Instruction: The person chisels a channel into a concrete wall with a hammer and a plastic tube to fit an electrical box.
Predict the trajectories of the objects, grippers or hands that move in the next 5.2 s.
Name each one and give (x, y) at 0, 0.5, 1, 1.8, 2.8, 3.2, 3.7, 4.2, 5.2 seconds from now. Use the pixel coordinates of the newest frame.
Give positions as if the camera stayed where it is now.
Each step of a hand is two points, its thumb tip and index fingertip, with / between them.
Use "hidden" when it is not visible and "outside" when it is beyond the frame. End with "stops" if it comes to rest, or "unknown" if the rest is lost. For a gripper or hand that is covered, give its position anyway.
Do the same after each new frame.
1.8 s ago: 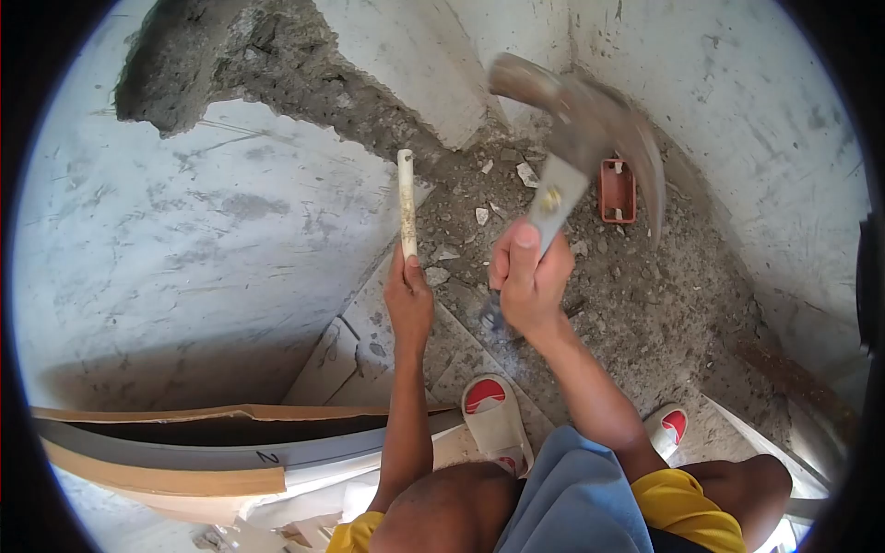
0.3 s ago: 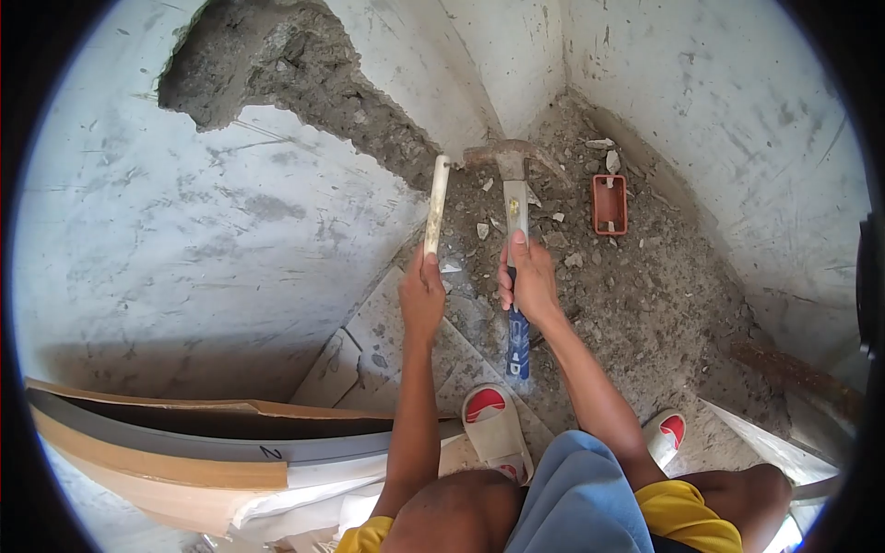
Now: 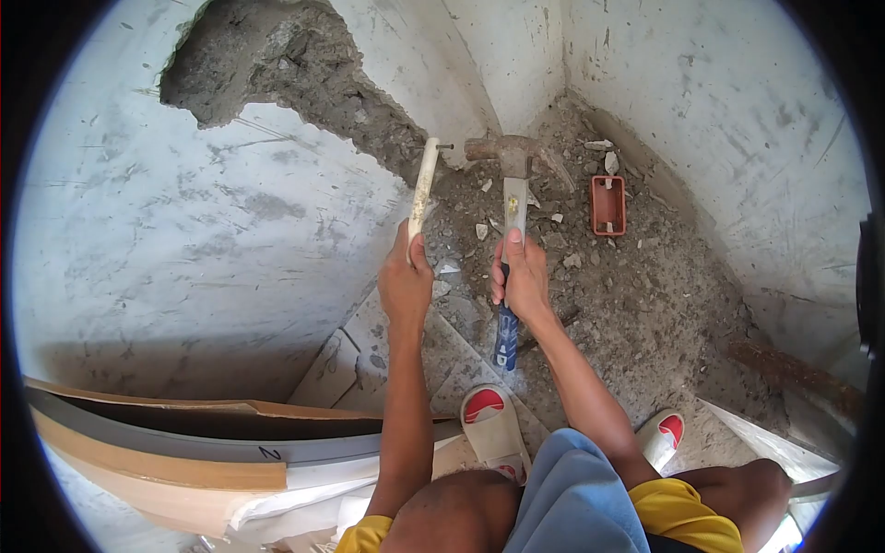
claw hammer with blue grip: (514, 218) (489, 201) (545, 207) (520, 210) (460, 203) (523, 167) (534, 215) (495, 201) (510, 208)
white plastic tube with nail: (420, 205) (426, 192) (441, 215) (425, 221) (432, 242) (440, 217) (428, 201) (447, 218) (444, 208)
left hand: (418, 236)/(410, 218) (426, 228)/(416, 212) (436, 254)/(427, 240) (422, 254)/(418, 240) (430, 250)/(445, 261) (437, 251)/(432, 239) (428, 235)/(427, 225) (444, 248)/(442, 238) (440, 237)/(437, 227)
right hand: (516, 228)/(497, 255) (510, 208)/(486, 234) (540, 218)/(516, 232) (519, 225)/(509, 246) (458, 210)/(481, 218) (513, 196)/(508, 223) (478, 241)/(484, 236) (486, 224)/(500, 238) (494, 231)/(501, 249)

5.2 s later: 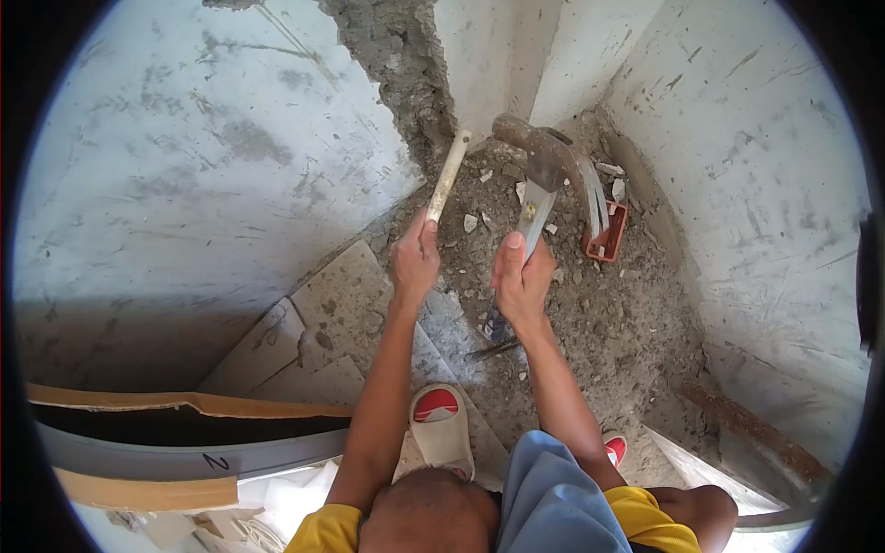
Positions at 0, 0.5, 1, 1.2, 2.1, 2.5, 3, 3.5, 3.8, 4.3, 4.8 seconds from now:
claw hammer with blue grip: (534, 214) (514, 221) (542, 241) (542, 244) (580, 271) (578, 269) (586, 270) (566, 278) (607, 272) (530, 245) (465, 202)
white plastic tube with nail: (442, 191) (442, 230) (450, 226) (440, 236) (454, 218) (443, 217) (501, 308) (464, 321) (323, 344) hidden hidden
left hand: (433, 222)/(428, 209) (434, 257)/(432, 242) (442, 256)/(439, 262) (435, 270)/(432, 272) (441, 249)/(437, 230) (432, 240)/(426, 225) (474, 342)/(474, 325) (440, 379)/(435, 351) (328, 455)/(313, 388) unknown
right hand: (515, 236)/(507, 254) (504, 234)/(497, 247) (531, 257)/(521, 271) (539, 257)/(527, 277) (569, 268)/(549, 285) (571, 268)/(556, 293) (571, 270)/(553, 280) (557, 284)/(542, 307) (592, 313)/(570, 294) (539, 273)/(521, 264) (469, 222)/(469, 230)

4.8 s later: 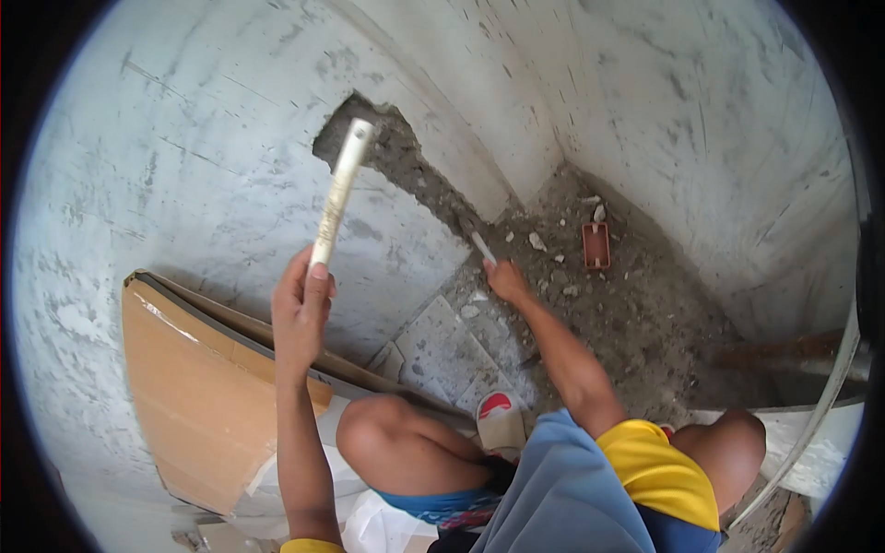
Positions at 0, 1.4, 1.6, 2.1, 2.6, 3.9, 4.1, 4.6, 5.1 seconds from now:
claw hammer with blue grip: (484, 250) (461, 211) (478, 218) (477, 196) (432, 189) (584, 209) (578, 208) (561, 206) (566, 221)
white plastic tube with nail: (333, 210) (424, 226) (437, 249) (397, 215) (399, 223) (350, 88) (342, 62) (358, 175) (343, 178)
left hand: (318, 259)/(327, 247) (430, 250)/(425, 245) (432, 250)/(441, 247) (403, 243)/(394, 231) (399, 229)/(407, 224) (383, 161)/(391, 156) (344, 106)/(368, 107) (352, 204)/(347, 189) (342, 200)/(333, 185)
right hand: (485, 260)/(494, 269) (464, 222)/(483, 232) (473, 227)/(488, 243) (480, 207)/(481, 230) (433, 199)/(455, 211) (545, 251)/(545, 243) (542, 242)/(542, 234) (539, 241)/(538, 235) (561, 240)/(557, 236)

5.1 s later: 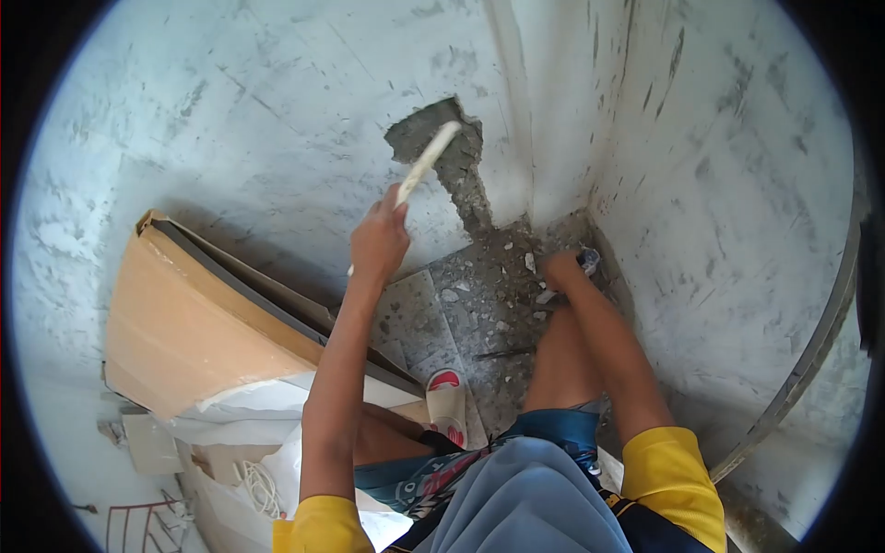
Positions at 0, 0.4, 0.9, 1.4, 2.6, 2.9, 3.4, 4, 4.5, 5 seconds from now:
claw hammer with blue grip: (567, 271) (568, 268) (513, 258) (568, 211) (497, 219) (530, 207) (514, 207) (461, 220) (378, 322) (369, 343)
white plastic tube with nail: (411, 182) (417, 192) (412, 220) (444, 206) (486, 266) (453, 218) (398, 190) (418, 188) stops
left hand: (403, 206)/(398, 185) (403, 228)/(400, 208) (402, 266)/(401, 258) (432, 243)/(431, 238) (471, 293)/(478, 265) (454, 257)/(458, 242) (392, 212)/(407, 201) (422, 220)/(415, 205) (428, 220)/(425, 202) (428, 218)/(425, 202)
right hand: (556, 285)/(554, 278) (553, 291)/(556, 284) (528, 274)/(534, 269) (543, 239)/(547, 230) (465, 228)/(497, 235) (519, 226)/(526, 227) (512, 236)/(507, 224) (441, 265)/(477, 236) (361, 316)/(404, 270) (351, 313)/(399, 273)

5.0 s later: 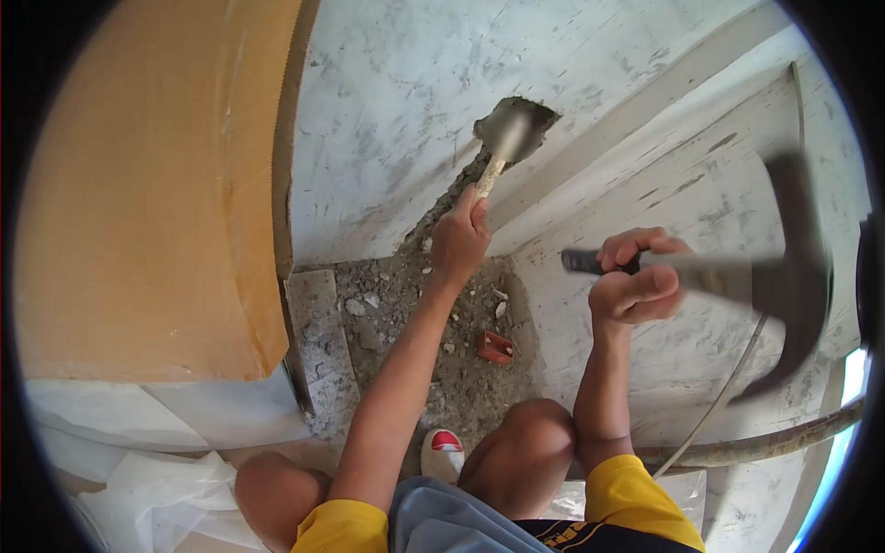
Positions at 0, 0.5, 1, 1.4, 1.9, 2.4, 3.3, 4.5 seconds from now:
claw hammer with blue grip: (712, 278) (657, 223) (677, 240) (583, 192) (663, 218) (580, 279) (603, 228) (700, 229)
white plastic tube with nail: (494, 170) (515, 185) (512, 172) (511, 163) (521, 157) (508, 172) (515, 164) (528, 154)
left hand: (483, 201)/(474, 183) (496, 213)/(488, 190) (498, 202)/(489, 182) (502, 196)/(489, 181) (513, 181)/(498, 171) (502, 177)/(499, 180) (492, 191)/(490, 194) (513, 180)/(505, 168)
right hand: (655, 252)/(621, 236) (630, 231)/(616, 234) (646, 243)/(622, 245) (573, 207)/(570, 222) (624, 210)/(612, 216) (562, 205)/(558, 203) (596, 237)/(593, 220) (670, 220)/(663, 215)

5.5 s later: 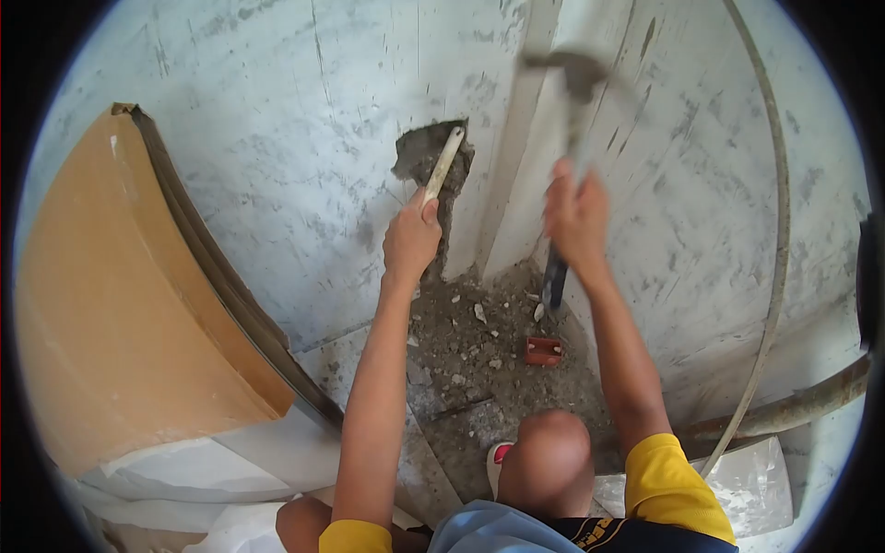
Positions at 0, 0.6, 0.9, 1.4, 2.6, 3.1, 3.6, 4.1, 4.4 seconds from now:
claw hammer with blue grip: (575, 152) (628, 114) (513, 175) (514, 192) (543, 298) (516, 304) (499, 271) (485, 254) (478, 248)
white plastic tube with nail: (440, 173) (438, 178) (436, 180) (436, 184) (457, 342) (439, 326) (418, 173) (419, 164) (424, 161)
left hand: (429, 204)/(425, 191) (436, 204)/(424, 194) (432, 190)/(425, 178) (433, 214)/(423, 204) (445, 367)/(439, 358) (426, 351)/(419, 339) (400, 191)/(394, 178) (401, 183)/(393, 170) (404, 176)/(397, 163)
right hand: (557, 163)/(557, 180) (620, 119)/(588, 143) (501, 176)/(518, 185) (507, 204)/(520, 209) (515, 318)/(524, 312) (510, 317)/(499, 321) (505, 286)/(473, 282) (479, 259)/(456, 253) (472, 251)/(450, 249)

